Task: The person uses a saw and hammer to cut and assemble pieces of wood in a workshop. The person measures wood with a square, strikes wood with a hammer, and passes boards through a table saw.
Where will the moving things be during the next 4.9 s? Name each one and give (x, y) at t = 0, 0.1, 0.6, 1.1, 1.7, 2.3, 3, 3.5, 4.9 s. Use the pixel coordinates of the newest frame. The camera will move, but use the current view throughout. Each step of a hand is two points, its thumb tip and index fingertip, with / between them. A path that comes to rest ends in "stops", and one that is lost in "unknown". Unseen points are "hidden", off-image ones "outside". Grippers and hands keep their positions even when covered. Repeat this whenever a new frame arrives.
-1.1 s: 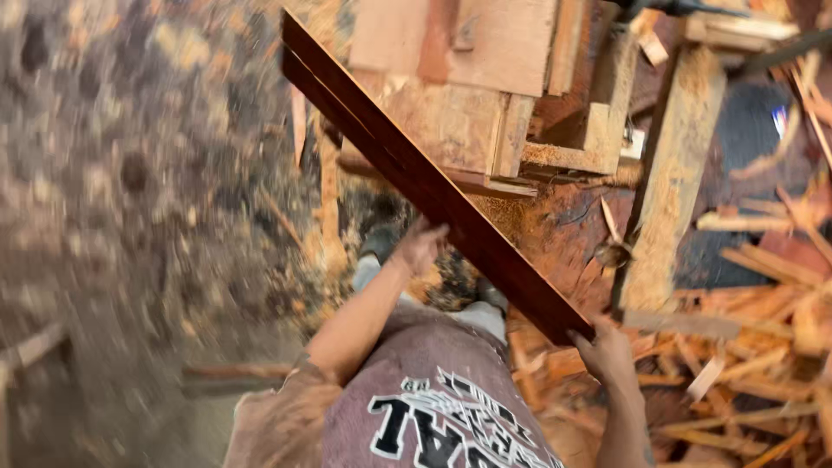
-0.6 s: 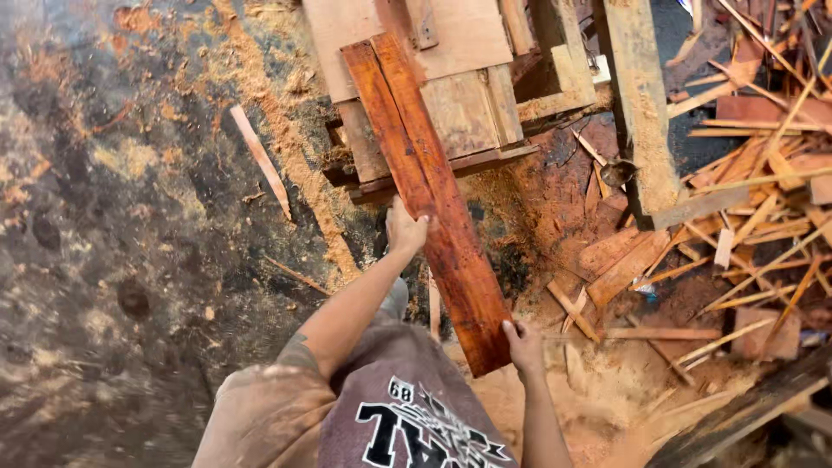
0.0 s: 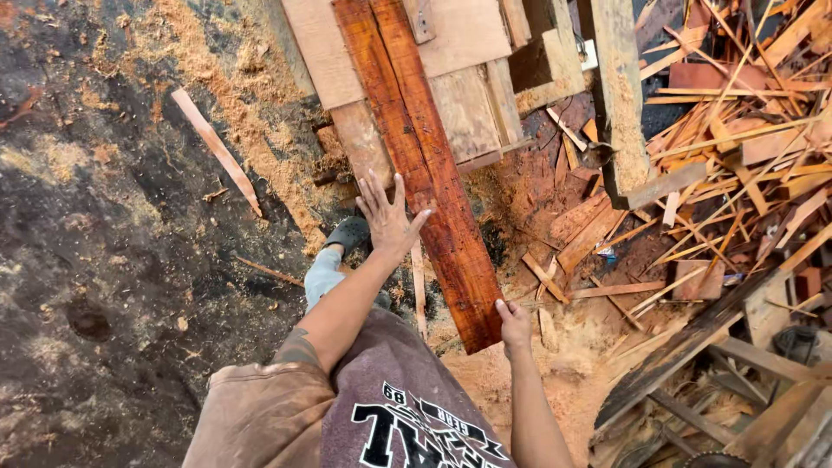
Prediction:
long reddish-orange wooden plank: (419, 162) (412, 154) (412, 121) (390, 74) (368, 2) (432, 204) (466, 201) (419, 153) (366, 2)
left hand: (428, 210)/(396, 175) (425, 203)/(393, 167) (416, 174)/(384, 136) (396, 120)/(361, 73) (352, 147)/(307, 118) (411, 225)/(448, 210) (471, 211)/(472, 204) (426, 225)/(397, 195) (393, 122)/(368, 118)
right hand: (498, 299)/(493, 303) (497, 293)/(493, 296) (492, 265)/(490, 267) (476, 220)/(474, 227) (444, 132)/(444, 136) (514, 329)/(517, 329) (524, 338)/(527, 327) (483, 298)/(482, 300) (428, 118)/(431, 126)

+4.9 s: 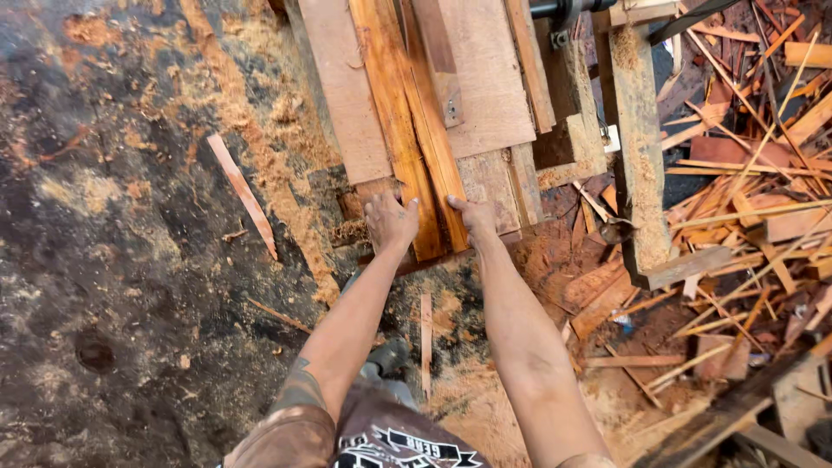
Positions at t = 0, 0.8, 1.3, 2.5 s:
long reddish-orange wooden plank: (403, 91) (460, 307) (675, 395) hidden
left hand: (416, 201)/(392, 194) (462, 333)/(463, 328) (658, 415)/(647, 395) outside
right hand: (450, 197)/(453, 204) (512, 441)/(510, 437) outside outside

